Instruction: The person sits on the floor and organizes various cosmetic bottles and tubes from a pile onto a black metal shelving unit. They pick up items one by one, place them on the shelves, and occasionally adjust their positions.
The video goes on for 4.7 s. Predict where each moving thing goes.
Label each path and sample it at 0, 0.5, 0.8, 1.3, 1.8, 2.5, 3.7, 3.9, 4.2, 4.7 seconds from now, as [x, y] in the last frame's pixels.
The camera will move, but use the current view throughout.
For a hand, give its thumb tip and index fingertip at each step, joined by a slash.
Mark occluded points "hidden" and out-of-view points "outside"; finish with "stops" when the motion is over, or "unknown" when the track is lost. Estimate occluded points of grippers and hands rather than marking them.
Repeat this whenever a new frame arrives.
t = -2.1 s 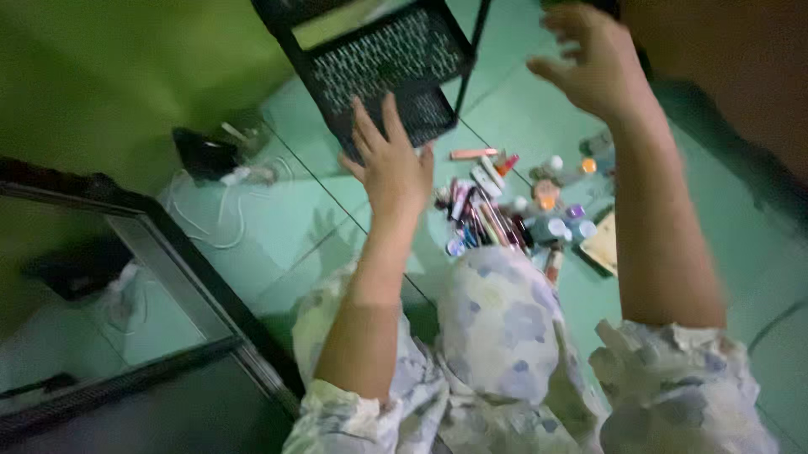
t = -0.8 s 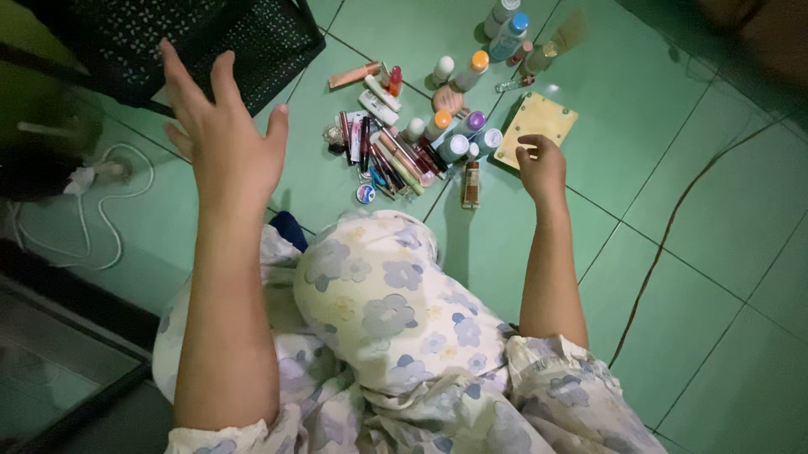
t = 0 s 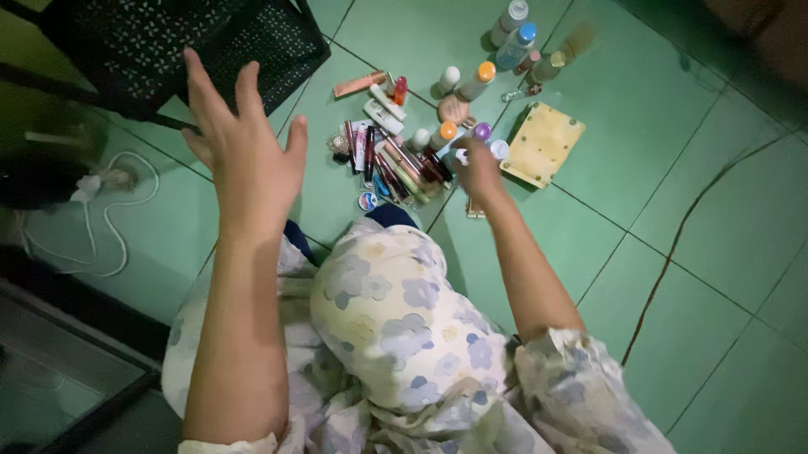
white Nivea roll-on deodorant: [417, 141] [377, 124] [340, 107] [223, 55] [176, 62] [173, 77] outside outside outside outside
left hand: [301, 122]/[252, 68] [304, 120]/[251, 67] [309, 120]/[255, 68] [192, 82]/[272, 89] [204, 102]/[197, 66] [188, 101]/[194, 75] [281, 108]/[186, 54] [273, 105]/[172, 51] [285, 116]/[182, 53] [282, 116]/[178, 51]
right hand: [457, 162]/[458, 144] [420, 140]/[425, 134] [413, 115]/[414, 96] [229, 31]/outside [191, 66]/outside [191, 34]/outside outside outside outside outside

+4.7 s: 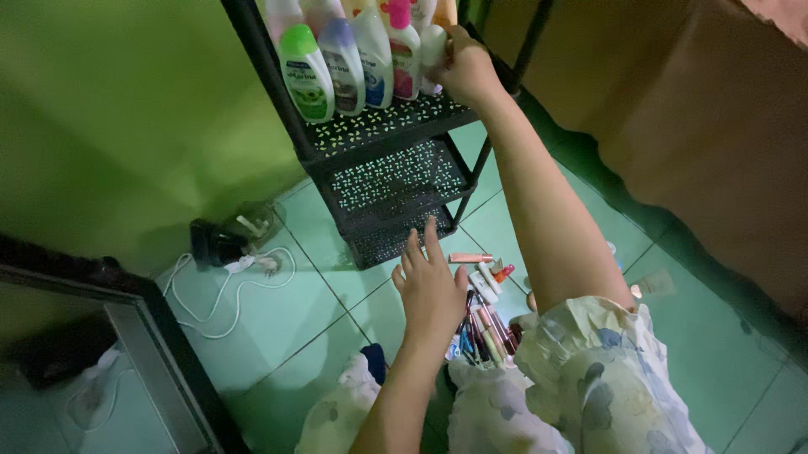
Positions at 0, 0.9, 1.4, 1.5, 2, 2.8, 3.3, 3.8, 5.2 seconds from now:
white Nivea roll-on deodorant: [538, 283] [538, 283] [523, 277] [524, 276] [529, 268] [453, 228] [488, 245] [461, 227] [471, 51]
left hand: [463, 270]/[427, 219] [446, 269]/[415, 219] [452, 278]/[433, 228] [454, 279]/[434, 230] [467, 276]/[445, 229] [412, 224]/[436, 232] [491, 256]/[485, 258] [439, 235]/[443, 229] [461, 251]/[427, 218]
right hand: [431, 76]/[444, 34] [566, 279]/[573, 266] [521, 290]/[526, 260] [518, 288]/[522, 265] [533, 268]/[529, 253] [464, 222]/[466, 199] [491, 211]/[487, 208] [449, 227]/[461, 202] [464, 50]/[485, 27]

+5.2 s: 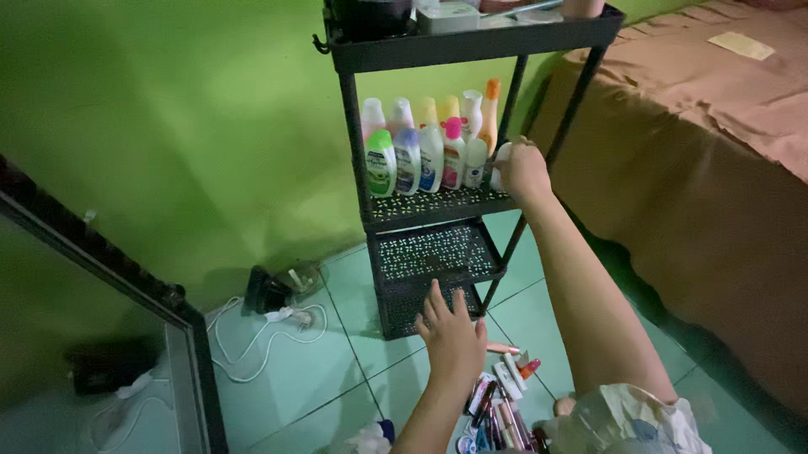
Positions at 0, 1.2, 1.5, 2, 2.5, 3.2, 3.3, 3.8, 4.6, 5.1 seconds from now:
left hand: [480, 321]/[454, 289] [482, 321]/[456, 290] [478, 320]/[451, 289] [456, 343]/[435, 306] [454, 413]/[431, 358] [473, 411]/[457, 358] [481, 420]/[462, 365] [474, 444]/[453, 377] [482, 428]/[464, 366] outside/[460, 382]
right hand: [496, 165]/[514, 151] [497, 169]/[511, 149] [496, 227]/[523, 191] [485, 366]/[512, 336] [504, 406]/[519, 388] [538, 420]/[556, 399] [537, 421]/[551, 402] [615, 438]/[629, 430] [491, 368]/[502, 358] [503, 376]/[507, 360]

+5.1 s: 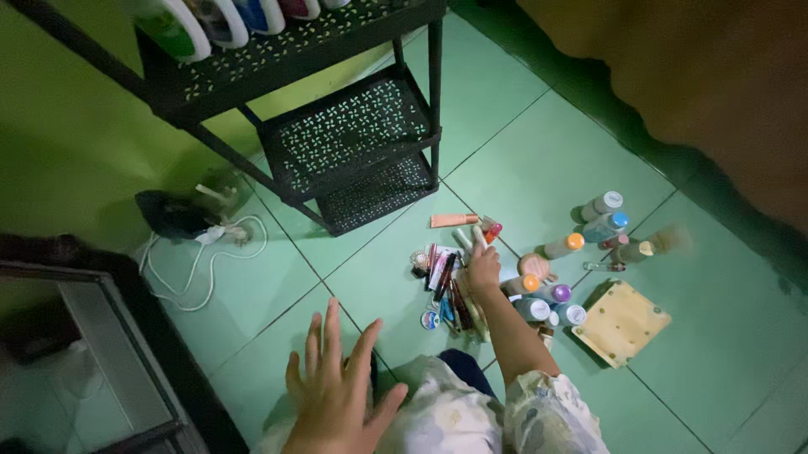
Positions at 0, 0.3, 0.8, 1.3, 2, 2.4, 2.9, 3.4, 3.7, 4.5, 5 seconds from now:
flat off-white bottle with red dot: [478, 237] [483, 250] [495, 247] [484, 275] [360, 360] [347, 339] [366, 296] [357, 278] [355, 301] [350, 285] [361, 279]
flat white lotion bottle: [463, 241] [467, 250] [473, 247] [461, 274] [433, 298] [396, 331] [336, 285] [316, 280] [295, 278] [320, 284] [317, 288]
small white tube with black cap: [487, 222] [492, 229] [497, 199] stops
left hand: [400, 392]/[378, 311] [407, 389]/[385, 321] [404, 399]/[380, 325] [409, 374]/[378, 311] [388, 297]/[370, 271] [400, 284]/[380, 252] [390, 264]/[386, 235] [379, 259]/[372, 242] [357, 256]/[334, 227] [376, 263]/[368, 239] [372, 266]/[370, 235]
right hand: [474, 258]/[478, 240] [472, 260]/[481, 255] [480, 262]/[489, 256] [467, 281]/[479, 272] [390, 295]/[396, 283] [399, 311]/[397, 272] [400, 259]/[396, 228] [390, 252]/[393, 224] [386, 257]/[406, 217] [378, 271]/[386, 236] [387, 260]/[388, 230]

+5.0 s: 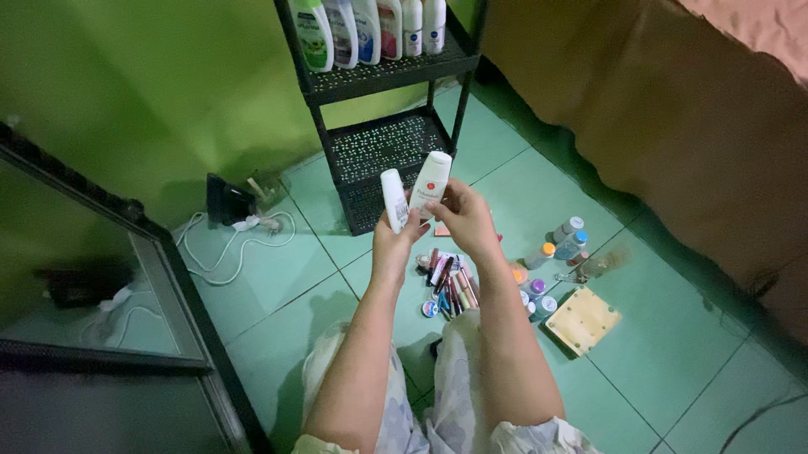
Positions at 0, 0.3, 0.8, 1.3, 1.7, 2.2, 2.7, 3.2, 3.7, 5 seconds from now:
flat off-white bottle with red dot: [431, 184] [429, 184] [431, 185] [433, 191] [432, 191] [445, 203] [417, 223] [448, 194] outside outside
flat white lotion bottle: [394, 201] [398, 201] [400, 203] [404, 205] [404, 204] [391, 225] [389, 240] [354, 202] outside outside
left hand: [416, 210]/[413, 195] [418, 213]/[414, 198] [420, 214]/[417, 203] [422, 218]/[416, 205] [421, 217]/[413, 203] [404, 233]/[400, 224] [401, 241]/[384, 239] [361, 215]/[346, 188] outside outside
right hand: [428, 205]/[430, 187] [428, 205]/[430, 187] [427, 198]/[431, 186] [432, 194]/[443, 174] [430, 195]/[445, 161] [442, 207]/[461, 188] [410, 229]/[422, 215] [451, 207]/[479, 147] outside outside

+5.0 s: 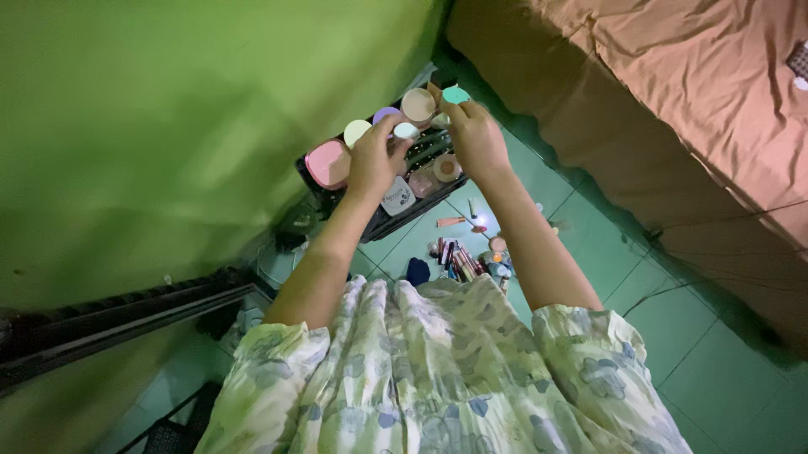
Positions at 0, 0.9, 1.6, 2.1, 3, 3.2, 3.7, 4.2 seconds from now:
flat white lotion bottle: [405, 132] [408, 141] [409, 139] [408, 137] [421, 105] [412, 121] [408, 131] [412, 132]
left hand: [411, 140]/[405, 121] [412, 148]/[406, 130] [413, 145]/[407, 125] [413, 143]/[407, 123] [417, 163]/[403, 147] [423, 168]/[404, 144] [427, 171]/[405, 157] [405, 159]/[396, 142]
right hand: [453, 126]/[445, 107] [455, 131]/[443, 108] [446, 131]/[439, 108] [441, 127]/[433, 98] [435, 117]/[432, 88] [427, 128]/[418, 108] [419, 132]/[407, 120] [440, 119]/[428, 90]

